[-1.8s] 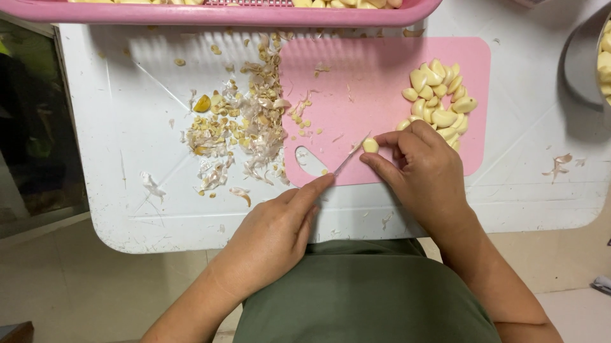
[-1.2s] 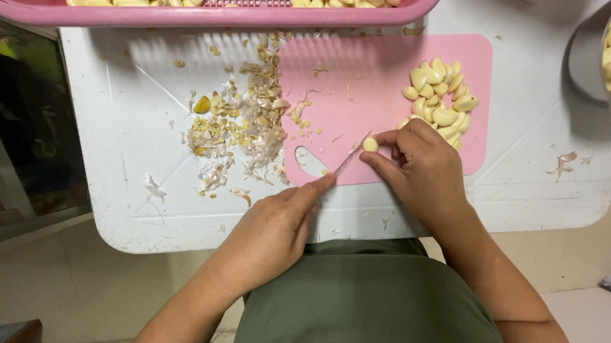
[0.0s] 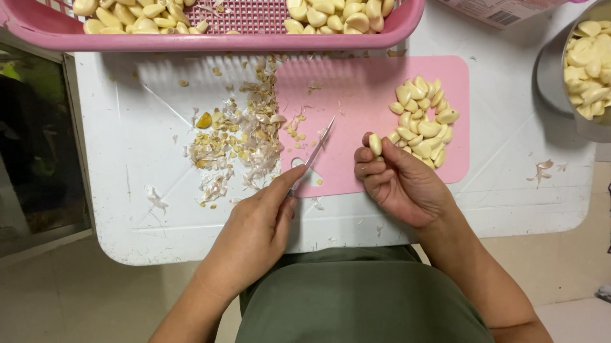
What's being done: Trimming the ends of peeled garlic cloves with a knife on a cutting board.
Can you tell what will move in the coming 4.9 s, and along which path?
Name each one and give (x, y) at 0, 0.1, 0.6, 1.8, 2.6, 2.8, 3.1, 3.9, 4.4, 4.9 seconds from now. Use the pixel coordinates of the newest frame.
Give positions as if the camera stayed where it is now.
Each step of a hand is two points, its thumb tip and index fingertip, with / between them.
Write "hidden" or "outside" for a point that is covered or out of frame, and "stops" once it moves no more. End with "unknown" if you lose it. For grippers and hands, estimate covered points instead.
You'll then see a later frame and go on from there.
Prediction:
small paring knife: (308, 164) (309, 161) (310, 165) (357, 163) (355, 162) (359, 162) (359, 157) (360, 163) (346, 150) (342, 147)
peeled garlic clove: (375, 144) (374, 142) (372, 140) (356, 145) (355, 148) (356, 147) (355, 146) (356, 149) (357, 156) (360, 157)
left hand: (290, 205)/(302, 168) (291, 203)/(303, 167) (299, 197)/(304, 162) (335, 188)/(344, 167) (335, 187)/(341, 153) (335, 185)/(345, 155) (333, 182)/(345, 155) (333, 185)/(343, 152) (324, 178)/(338, 148) (320, 176)/(333, 145)
right hand: (382, 143)/(368, 139) (382, 142)/(365, 136) (380, 145)/(371, 144) (368, 148)/(355, 136) (364, 159)/(356, 134) (362, 162)/(357, 137) (365, 161)/(356, 136) (360, 166)/(358, 140) (367, 160)/(360, 142) (364, 168)/(357, 145)

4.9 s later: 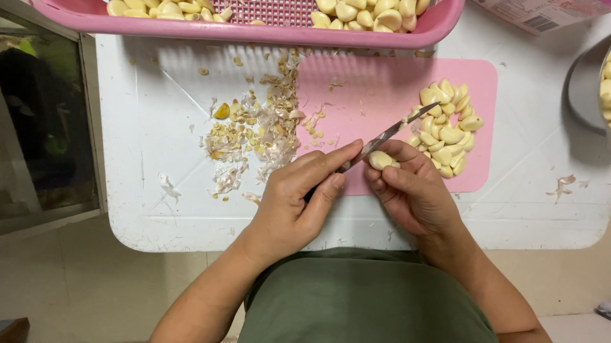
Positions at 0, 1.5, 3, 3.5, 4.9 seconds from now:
small paring knife: (368, 150) (369, 162) (375, 173) stops
left hand: (342, 178)/(358, 147) (346, 190)/(361, 154) (348, 191)/(353, 176) (341, 192)/(351, 179) (340, 195)/(357, 164)
right hand: (384, 171)/(378, 147) (387, 173)/(380, 152) (389, 171)/(374, 150) (382, 177)/(363, 160) (367, 176)/(369, 161)

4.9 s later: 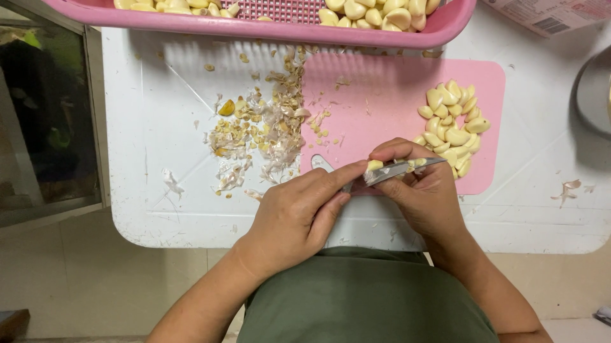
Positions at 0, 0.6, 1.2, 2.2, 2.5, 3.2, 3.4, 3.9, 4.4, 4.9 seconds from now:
small paring knife: (376, 175) (356, 164) (374, 167) (318, 162) (337, 160) (356, 144) (382, 144) (407, 161) (413, 174) (392, 160)
peeled garlic clove: hidden hidden hidden hidden hidden (444, 113) (429, 134) (405, 144) (406, 156) (402, 157)
left hand: (344, 195)/(362, 164) (337, 186)/(355, 158) (342, 191)/(363, 164) (318, 188)/(310, 186) (328, 187)/(328, 147) (346, 172)/(358, 147) (373, 170)/(389, 143) (386, 185)/(402, 142) (380, 193)/(402, 161) (370, 182)/(390, 158)
right hand: (372, 176)/(374, 160) (374, 168)/(375, 149) (371, 171)/(378, 137) unknown

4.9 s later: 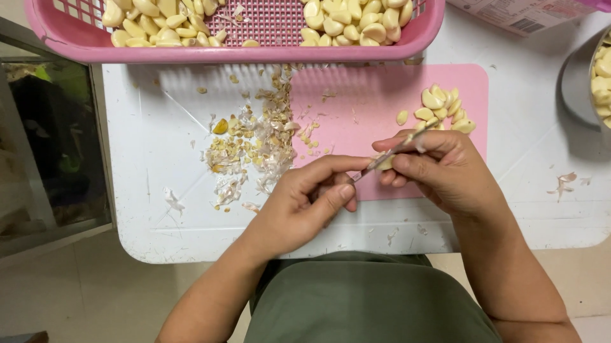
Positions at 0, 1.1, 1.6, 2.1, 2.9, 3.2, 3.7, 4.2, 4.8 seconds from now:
small paring knife: (370, 167) (374, 172) (383, 163) (363, 158) (382, 179) (381, 173) (361, 162) (386, 169) (382, 172)
peeled garlic clove: (386, 163) (385, 155) (384, 150) (387, 158) stops
left hand: (351, 189)/(369, 165) (357, 192)/(368, 155) (354, 186)/(369, 154) (349, 183)/(359, 144) (362, 198)/(372, 161) (361, 195)/(372, 163) (350, 184)/(359, 150) (359, 191)/(375, 160) (360, 192)/(373, 156)
right hand: (395, 162)/(379, 146) (388, 164)/(382, 137) (385, 162)/(383, 138) (385, 168)/(397, 151) (375, 171)/(465, 110) (377, 169)/(471, 105) (379, 166)/(455, 101) (378, 165)/(468, 98) (382, 165)/(457, 96)

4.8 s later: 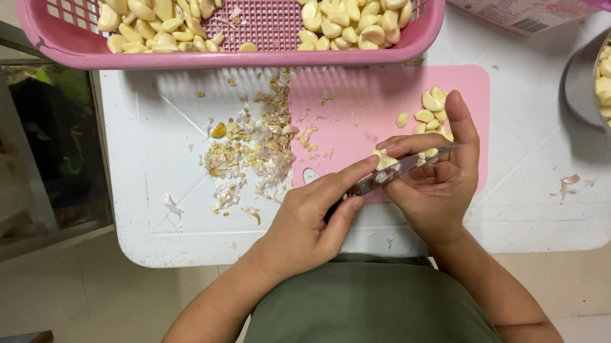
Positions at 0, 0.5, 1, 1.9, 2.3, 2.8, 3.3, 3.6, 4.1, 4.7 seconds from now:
small paring knife: (379, 178) (382, 177) (363, 166) (369, 177) (367, 178) (331, 165) (339, 174) (340, 170) (316, 178) (299, 181)
peeled garlic clove: (386, 160) (384, 160) (383, 161) (383, 158) (380, 157) (366, 154) (363, 154) (363, 153) (402, 172) hidden
left hand: (356, 199)/(370, 163) (356, 198)/(372, 168) (349, 191)/(363, 161) (355, 199)/(370, 166) (339, 207)/(359, 176) (316, 211)/(326, 169) (308, 228)/(333, 178) (308, 222)/(334, 174) (279, 221)/(325, 177) (282, 217)/(280, 171)
right hand: (380, 169)/(456, 100) (376, 169)/(451, 99) (374, 172)/(453, 103) (382, 170)/(435, 100) (374, 168)/(405, 114) (364, 165)/(364, 151) (364, 160)/(366, 154) (364, 159)/(365, 154) (402, 175)/(392, 157) (320, 192)/(298, 183)

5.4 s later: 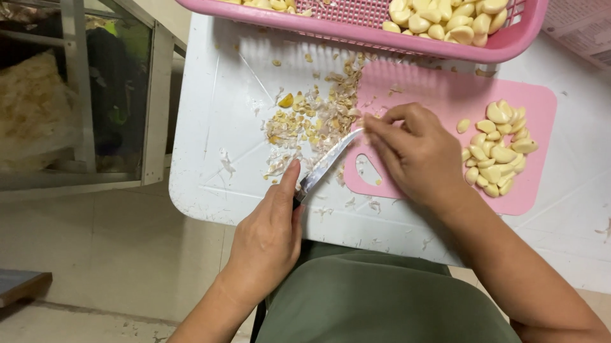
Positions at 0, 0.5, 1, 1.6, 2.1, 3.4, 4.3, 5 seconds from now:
small paring knife: (315, 175) (321, 173) (333, 168) (333, 162) (337, 165) (357, 158) (344, 183) (330, 163)
peeled garlic clove: hidden hidden hidden hidden hidden (389, 162) (433, 134) hidden
left hand: (297, 207)/(294, 166) (308, 197)/(305, 159) (320, 193)/(315, 152) (323, 187)/(314, 145) (322, 190)/(317, 152) (345, 185)/(362, 193) (335, 199)/(357, 203) (322, 182)/(341, 179)
right hand: (368, 136)/(366, 125) (357, 144)/(352, 133) (363, 146)/(356, 138) (352, 170)/(356, 176) (368, 128)/(370, 114) (342, 176)/(345, 163) (382, 130)/(405, 145) (388, 157)/(389, 150)

